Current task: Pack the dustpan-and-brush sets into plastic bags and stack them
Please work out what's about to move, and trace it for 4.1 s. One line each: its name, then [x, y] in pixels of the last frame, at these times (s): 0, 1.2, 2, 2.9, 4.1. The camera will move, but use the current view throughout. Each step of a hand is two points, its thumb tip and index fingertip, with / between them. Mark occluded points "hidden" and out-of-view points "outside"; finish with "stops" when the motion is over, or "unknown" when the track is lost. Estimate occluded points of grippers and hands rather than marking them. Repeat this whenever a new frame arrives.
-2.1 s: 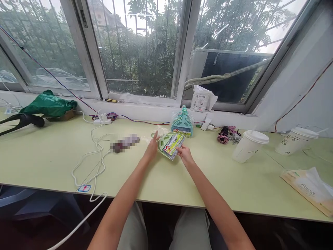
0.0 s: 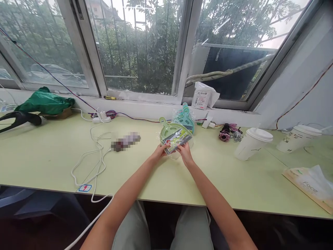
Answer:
green dustpan-and-brush set: [174, 136] [173, 140] [153, 121] [152, 112] [152, 112]
clear plastic bag: [175, 138] [173, 141] [153, 121] [152, 112] [152, 112]
light blue dustpan: [184, 120] [184, 120] [184, 120] [184, 120] [169, 139]
small blue hand brush: [184, 122] [184, 122] [184, 122] [184, 122] [169, 138]
colorful paper label: hidden [183, 132] [183, 132] [183, 132] [170, 147]
clear plastic bag: [184, 120] [184, 120] [184, 120] [184, 120] [169, 141]
left hand: [171, 144]/[172, 142] [166, 148]/[166, 139] [146, 132]/[142, 127] [149, 134]/[152, 132] [166, 136]/[164, 136]
right hand: [177, 142]/[180, 138] [182, 146]/[184, 140] [161, 127]/[163, 123] [157, 127]/[158, 121] [179, 142]/[178, 139]

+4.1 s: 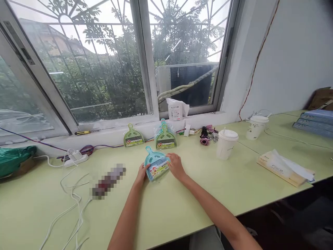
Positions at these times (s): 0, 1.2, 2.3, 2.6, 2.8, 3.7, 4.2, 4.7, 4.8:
light blue dustpan: [156, 164] [154, 163] [160, 163] [161, 162] [153, 161] [154, 169] [153, 172] [176, 171] [174, 168]
small blue hand brush: [156, 162] [154, 161] [159, 161] [161, 161] [153, 161] [181, 165] [188, 172] [176, 173] [174, 169]
colorful paper label: [159, 170] [160, 166] [163, 166] [166, 168] [180, 152] [202, 155] stops
clear plastic bag: [157, 166] [146, 161] [84, 168] stops
left hand: [152, 163]/[150, 162] [134, 158]/[132, 152] [149, 161]/[153, 163] [151, 162]/[153, 163] [142, 162]/[146, 163] [145, 164]/[146, 170] [141, 167]/[140, 171] [166, 174]/[166, 177] [166, 176]/[168, 175]
right hand: [166, 164]/[164, 161] [163, 166]/[164, 164] [167, 164]/[167, 163] [165, 166]/[166, 164] [179, 154]/[179, 155] [178, 153]/[177, 158] [181, 164]/[182, 163] [170, 169]/[170, 168] [170, 170]/[170, 168]

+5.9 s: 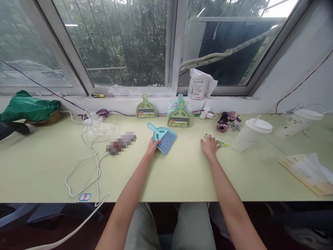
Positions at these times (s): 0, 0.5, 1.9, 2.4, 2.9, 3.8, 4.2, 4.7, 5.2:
light blue dustpan: [164, 139] [158, 137] [175, 138] [175, 137] [180, 135] [173, 142] [175, 136] [179, 134] [179, 131]
small blue hand brush: [164, 140] [158, 138] [174, 136] [174, 135] [179, 133] [172, 140] [174, 135] [178, 132] [178, 129]
colorful paper label: [216, 142] [183, 140] [179, 140] [179, 138] [184, 137] [177, 142] [179, 138] [183, 137] [186, 132]
clear plastic bag: [100, 128] [100, 128] [100, 128] [124, 134] [147, 140] [159, 132] [158, 127] [168, 126] [171, 124]
left hand: [162, 139]/[158, 136] [155, 138]/[152, 136] [130, 131]/[124, 131] unknown
right hand: [201, 138]/[206, 135] [182, 144]/[180, 137] [178, 140]/[181, 138] [179, 139]/[181, 137] [183, 138]/[186, 136] [176, 142]/[179, 139] [178, 140]/[181, 138] [182, 138]/[184, 136] [182, 135]/[183, 134]

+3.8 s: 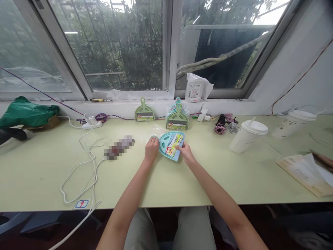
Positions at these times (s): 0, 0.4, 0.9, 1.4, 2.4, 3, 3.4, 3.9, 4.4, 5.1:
light blue dustpan: [171, 145] [174, 140] [177, 137] [177, 134] [177, 134] [183, 132] [184, 131] [176, 133] [162, 135] [158, 144]
small blue hand brush: [170, 144] [173, 138] [176, 135] [176, 133] [176, 131] [183, 130] [183, 129] [175, 132] [161, 134] [157, 142]
colorful paper label: [175, 145] [177, 142] [180, 140] [183, 136] [184, 135] [186, 136] [186, 137] [179, 139] [163, 139] [158, 147]
clear plastic bag: [158, 136] [157, 131] [167, 130] [170, 127] [177, 130] [183, 129] [185, 130] [178, 133] [163, 138] [158, 145]
left hand: [157, 142]/[160, 142] [159, 137]/[146, 131] [171, 141]/[171, 138] [171, 141]/[172, 138] [183, 142]/[183, 138] [178, 144]/[171, 134] [178, 140]/[176, 138] [172, 138]/[170, 136] [157, 138]/[156, 136] [152, 143]/[154, 143]
right hand: [175, 145]/[178, 142] [177, 143]/[179, 141] [180, 141]/[182, 139] [180, 139]/[181, 137] [179, 141]/[180, 140] [186, 139]/[187, 136] [185, 138]/[186, 135] [180, 139]/[180, 137] [179, 145]/[177, 139] [172, 151]/[169, 152]

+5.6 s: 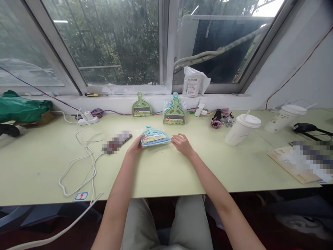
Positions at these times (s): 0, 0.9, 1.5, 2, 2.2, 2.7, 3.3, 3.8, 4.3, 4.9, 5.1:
light blue dustpan: [155, 137] [159, 138] [168, 134] [162, 130] [155, 126] [139, 110] stops
small blue hand brush: [154, 135] [159, 137] [168, 132] [162, 128] [155, 125] [139, 110] stops
colorful paper label: [154, 139] [160, 140] [167, 137] [162, 135] [154, 131] [140, 116] [139, 112] stops
clear plastic bag: [155, 138] [159, 139] [168, 134] [162, 130] [155, 126] [139, 110] stops
green dustpan-and-brush set: [175, 114] [175, 114] [175, 114] [175, 114] [175, 114] [175, 114] [175, 114] [175, 114] [174, 114] [163, 132] [159, 135]
left hand: [146, 135]/[149, 135] [153, 144]/[153, 138] [162, 144]/[156, 129] [152, 136]/[145, 128] [144, 131]/[144, 128] [132, 119]/[131, 116] [135, 114]/[127, 109] [151, 133]/[149, 127] [152, 140]/[155, 136] [151, 131]/[156, 131] [152, 136]/[153, 135]
right hand: [174, 142]/[170, 143] [173, 138]/[173, 141] [177, 138]/[178, 132] [171, 138]/[176, 128] [164, 134]/[163, 130] [151, 117]/[150, 111] [146, 112]/[150, 105] [181, 120]/[186, 118] [184, 121]/[186, 121] [176, 132]/[177, 132] [175, 134]/[174, 133]

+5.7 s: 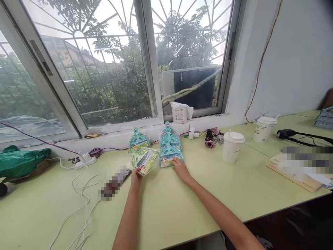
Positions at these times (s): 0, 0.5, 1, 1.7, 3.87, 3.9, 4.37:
green dustpan-and-brush set: [144, 160] [145, 162] [147, 162] [147, 162] hidden hidden [130, 162]
bagged blue dustpan-and-brush set: [170, 153] [169, 142] [169, 139] [168, 138] [182, 154] stops
right hand: [175, 166]/[171, 161] [173, 149]/[170, 146] [173, 146]/[171, 144] [171, 145]/[170, 143] [146, 145]/[147, 143] [146, 145]/[147, 142] [144, 144]/[148, 140]

